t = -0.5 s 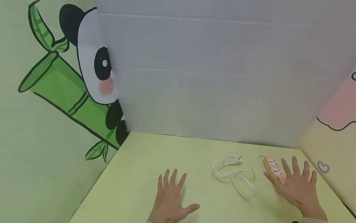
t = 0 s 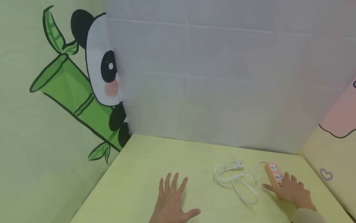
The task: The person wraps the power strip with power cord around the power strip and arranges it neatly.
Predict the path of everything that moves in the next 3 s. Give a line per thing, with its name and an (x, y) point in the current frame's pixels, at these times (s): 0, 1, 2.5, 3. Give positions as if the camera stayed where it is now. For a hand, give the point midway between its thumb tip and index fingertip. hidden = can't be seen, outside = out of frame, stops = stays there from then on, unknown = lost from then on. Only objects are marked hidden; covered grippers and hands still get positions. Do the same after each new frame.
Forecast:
orange power strip with white cord: (276, 176) (278, 176) (260, 158) (248, 153)
left hand: (188, 192) (189, 194) (184, 163) (188, 153)

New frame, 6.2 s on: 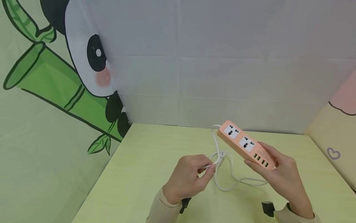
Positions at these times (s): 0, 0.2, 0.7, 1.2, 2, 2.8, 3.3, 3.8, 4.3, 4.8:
orange power strip with white cord: (246, 146) (246, 146) (244, 150) (242, 153) (235, 162) (235, 170) (236, 171) (236, 173) (235, 177) (235, 176)
left hand: (208, 169) (208, 168) (210, 168) (208, 165) (199, 158) (197, 155) (197, 152) (198, 152) (199, 154) (201, 155)
right hand: (245, 153) (245, 153) (243, 156) (241, 159) (236, 167) (235, 174) (236, 175) (237, 177) stops

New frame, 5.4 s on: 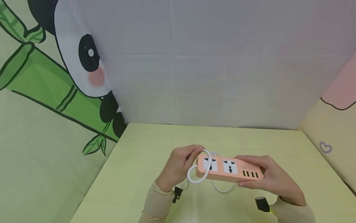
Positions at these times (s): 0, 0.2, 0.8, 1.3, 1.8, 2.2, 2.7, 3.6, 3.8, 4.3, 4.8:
orange power strip with white cord: (230, 168) (231, 167) (234, 160) (235, 156) (238, 152) (236, 150) (237, 148) (244, 140) (243, 140) stops
left hand: (198, 150) (199, 150) (202, 153) (199, 159) (202, 159) (205, 157) (204, 160) (204, 158) (203, 156) (202, 157) (200, 159)
right hand: (231, 171) (231, 170) (235, 165) (237, 161) (240, 156) (238, 154) (238, 153) (244, 146) (244, 145) (242, 145) (241, 145)

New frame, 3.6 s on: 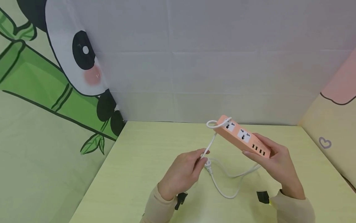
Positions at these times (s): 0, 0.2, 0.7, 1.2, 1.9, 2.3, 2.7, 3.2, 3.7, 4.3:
orange power strip with white cord: (243, 138) (242, 138) (241, 137) (239, 137) (239, 137) (238, 138) (238, 140) (237, 141) (234, 146) (233, 154)
left hand: (203, 157) (201, 155) (200, 156) (198, 158) (196, 157) (195, 157) (195, 155) stops
right hand: (243, 143) (243, 143) (241, 143) (240, 143) (240, 143) (239, 144) (239, 145) (237, 147) (235, 151) (234, 159)

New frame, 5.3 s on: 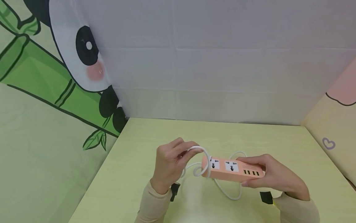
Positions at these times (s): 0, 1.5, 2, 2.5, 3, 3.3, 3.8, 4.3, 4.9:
orange power strip with white cord: (232, 169) (232, 177) (233, 178) (233, 173) (234, 166) (235, 162) (238, 156) (237, 150) (238, 147)
left hand: (196, 150) (200, 150) (198, 148) (197, 150) (197, 149) (199, 151) (203, 158) (207, 150) (205, 154)
right hand: (234, 172) (234, 180) (235, 179) (236, 174) (237, 167) (237, 164) (240, 158) (240, 153) (239, 150)

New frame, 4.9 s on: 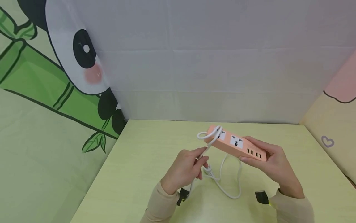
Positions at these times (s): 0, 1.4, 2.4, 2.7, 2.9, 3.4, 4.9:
orange power strip with white cord: (236, 145) (248, 134) (244, 134) (242, 135) (243, 136) (238, 144) (231, 176)
left hand: (204, 153) (208, 164) (205, 160) (202, 157) (200, 154) (197, 151) (201, 157)
right hand: (238, 148) (249, 139) (245, 139) (244, 140) (244, 141) (239, 147) (234, 177)

